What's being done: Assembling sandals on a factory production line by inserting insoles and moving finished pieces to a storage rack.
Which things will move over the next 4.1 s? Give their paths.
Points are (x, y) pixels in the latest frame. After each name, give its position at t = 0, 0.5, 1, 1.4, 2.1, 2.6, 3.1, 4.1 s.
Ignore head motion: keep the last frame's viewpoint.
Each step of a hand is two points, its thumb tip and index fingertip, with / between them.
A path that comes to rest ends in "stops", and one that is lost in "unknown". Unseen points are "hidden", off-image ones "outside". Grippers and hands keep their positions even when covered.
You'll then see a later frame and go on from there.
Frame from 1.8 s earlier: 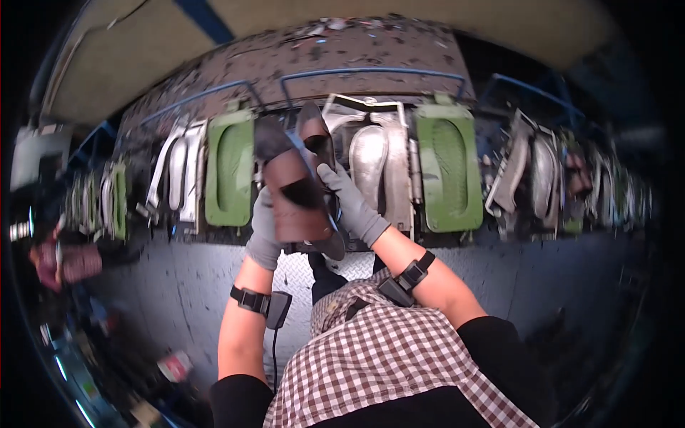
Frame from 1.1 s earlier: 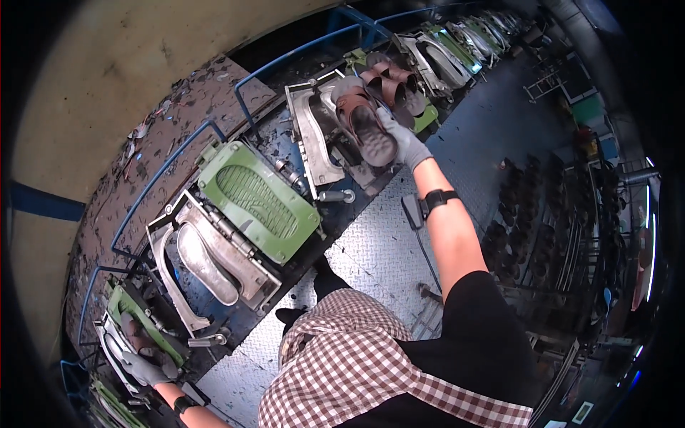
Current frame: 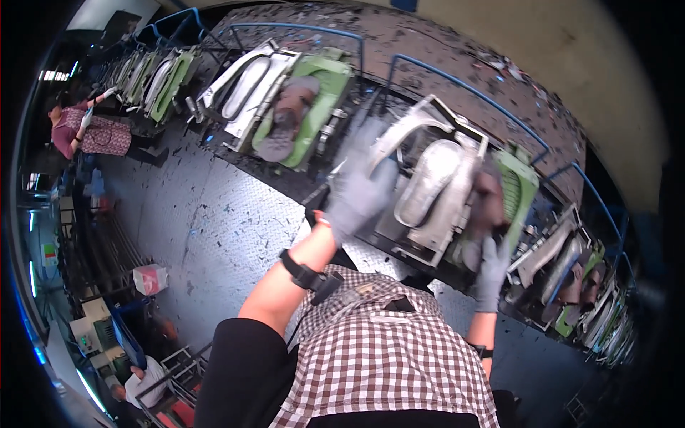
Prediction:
brown sandal with blue insole: (289, 118) (245, 121) (228, 92) (199, 52) (221, 75) (201, 90) (206, 91) (214, 57)
brown sandal with blue insole: (485, 212) (501, 215) stops
metal shoe last: (246, 86) (246, 86) (257, 95) (235, 117) (230, 125) hidden hidden (234, 103)
left hand: (386, 161)/(379, 122) (267, 143)/(263, 129) (253, 80)/(260, 86) (234, 97)/(247, 104) (219, 110)/(239, 116) (222, 87)/(243, 92) (232, 92)/(245, 86) (237, 79)/(245, 76)
right hand: (490, 239)/(506, 224) (282, 152)/(299, 142) (272, 112)/(286, 102) (243, 69)/(244, 58) (227, 109)/(232, 106) (236, 103)/(251, 92) (246, 82)/(258, 80) (249, 100)/(264, 90)

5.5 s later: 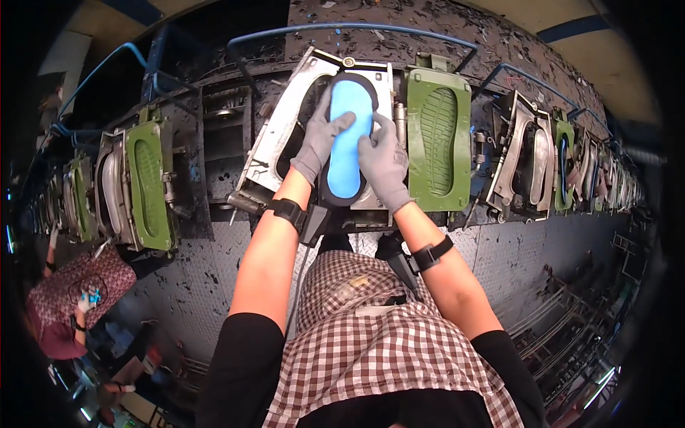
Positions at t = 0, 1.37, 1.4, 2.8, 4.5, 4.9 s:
brown sandal with blue insole: (347, 139) (364, 130) stops
brown sandal with blue insole: (566, 166) (562, 129) (548, 132) (537, 159) (567, 168) (567, 168)
metal shoe last: (538, 166) (533, 190) (534, 191) hidden hidden hidden
left hand: (354, 114)/(336, 86) (531, 188)/(523, 176) (530, 192)/(524, 178) (521, 137)/(502, 124) (596, 182)/(586, 167) (600, 166)/(592, 150)
right hand: (364, 135)/(375, 119) (563, 168)/(563, 166) (547, 170)/(546, 169) (540, 162)/(542, 148) (588, 193)/(587, 186) (596, 178)/(596, 170)

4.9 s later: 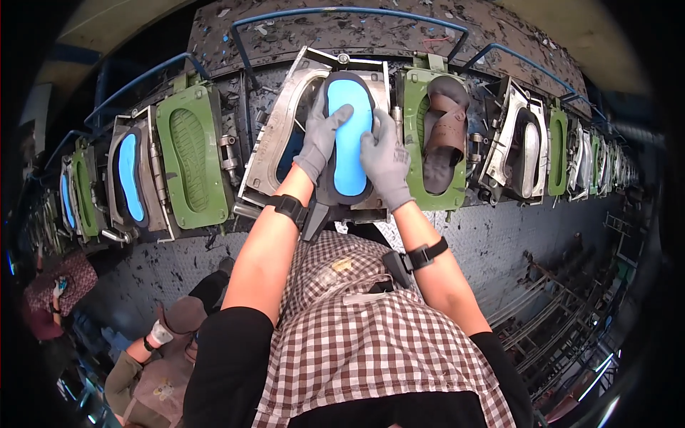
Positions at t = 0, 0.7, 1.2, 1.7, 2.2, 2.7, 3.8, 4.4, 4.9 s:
brown sandal with blue insole: (444, 134) (494, 122) (554, 138) (541, 124) (511, 159) (514, 171) (519, 165) (522, 143) (520, 143)
left hand: (352, 107)/(337, 84) (487, 135)/(477, 109) (530, 135)/(509, 127) (537, 154)/(525, 143) (506, 196)/(493, 180) (524, 155)/(495, 137) (526, 146)/(516, 124) (516, 150)/(499, 138) (507, 189)/(501, 181)
right hand: (368, 136)/(376, 117) (486, 173)/(493, 151) (564, 158)/(560, 148) (536, 145)/(536, 132) (516, 195)/(513, 187) (520, 164)/(512, 161) (519, 160)/(519, 145) (528, 152)/(524, 136) (543, 200)/(540, 190)

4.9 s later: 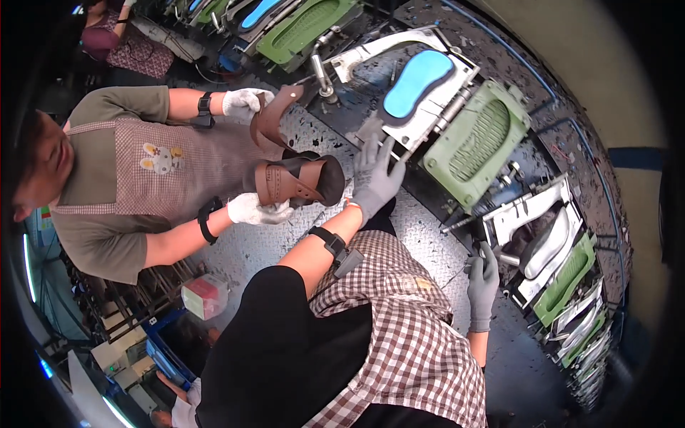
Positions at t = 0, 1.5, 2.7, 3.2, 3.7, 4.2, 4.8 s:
brown sandal with blue insole: (300, 182) (529, 290) (514, 332) (527, 354) (526, 391) (533, 401) (538, 421)
left hand: (401, 165)/(388, 138) (524, 357)/(536, 351) (528, 348)/(528, 346) (550, 359)/(544, 353) (554, 398)/(550, 392) (554, 399)/(548, 400) (554, 418)/(548, 421)
right hand: (478, 260)/(483, 244) (500, 353)/(532, 327) (520, 365)/(522, 352) (524, 385)/(523, 374) (513, 407)/(513, 403) (525, 420)/(527, 415) outside

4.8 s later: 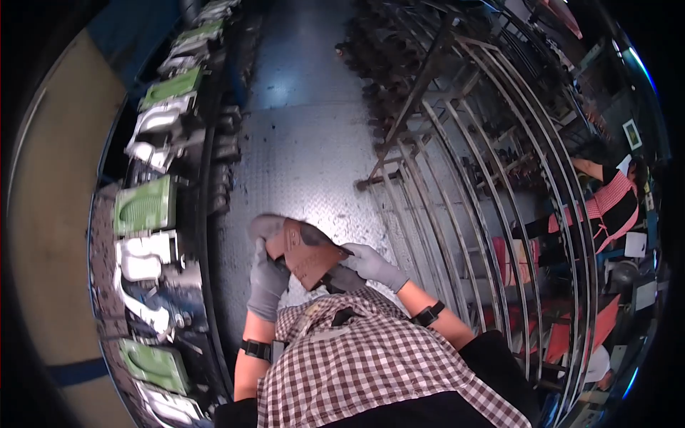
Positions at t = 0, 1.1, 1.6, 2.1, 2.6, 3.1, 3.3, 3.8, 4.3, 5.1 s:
brown sandal with blue insole: (307, 254) (381, 166) (393, 178) (423, 197) stops
brown sandal with blue insole: hidden hidden hidden hidden hidden hidden hidden hidden outside (243, 29)
left hand: (263, 244)/(284, 237) (278, 116)/(283, 120) (291, 80)/(292, 88) (287, 69)/(287, 76) (276, 67)/(276, 74) (299, 54)/(301, 59) (301, 41)/(302, 45) outside outside (250, 25)/(245, 28)
right hand: (340, 260)/(335, 252) (375, 165)/(375, 169) (392, 190)/(394, 192) (355, 193)/(352, 197) (433, 67)/(435, 70) (423, 74)/(424, 80) (377, 43)/(376, 46) outside outside outside

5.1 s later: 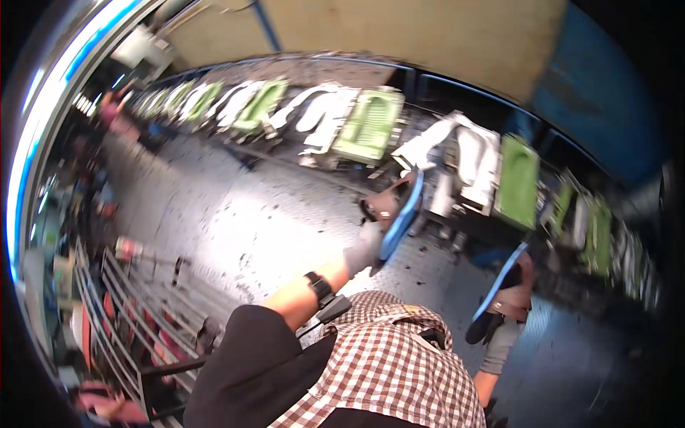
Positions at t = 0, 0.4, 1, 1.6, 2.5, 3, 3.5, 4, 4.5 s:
pair of brown sandals: (505, 294) (366, 174) (241, 137) (200, 124) (191, 89) stops
brown sandal with blue insole: (394, 214) (254, 235) (205, 252) (164, 213) (140, 183) (144, 144) (135, 129) stops
brown sandal with blue insole: (404, 217) (267, 235) (206, 242) (165, 207) (141, 177) (147, 142) (144, 123) (163, 98) (163, 98)
left hand: (399, 227)/(404, 221) (260, 232)/(254, 226) (201, 254)/(206, 248) (163, 217)/(164, 214) (137, 182)/(141, 184) (142, 145)/(144, 146) (136, 127)/(137, 128) (138, 135)/(140, 135) (138, 133)/(139, 132)
right hand: (518, 311)/(526, 300) (379, 174)/(377, 156) (243, 130)/(242, 125) (197, 120)/(199, 114) (184, 91)/(188, 88) (145, 131)/(152, 126) (143, 122)/(146, 121) (147, 126)/(150, 129) (139, 132)/(142, 133)

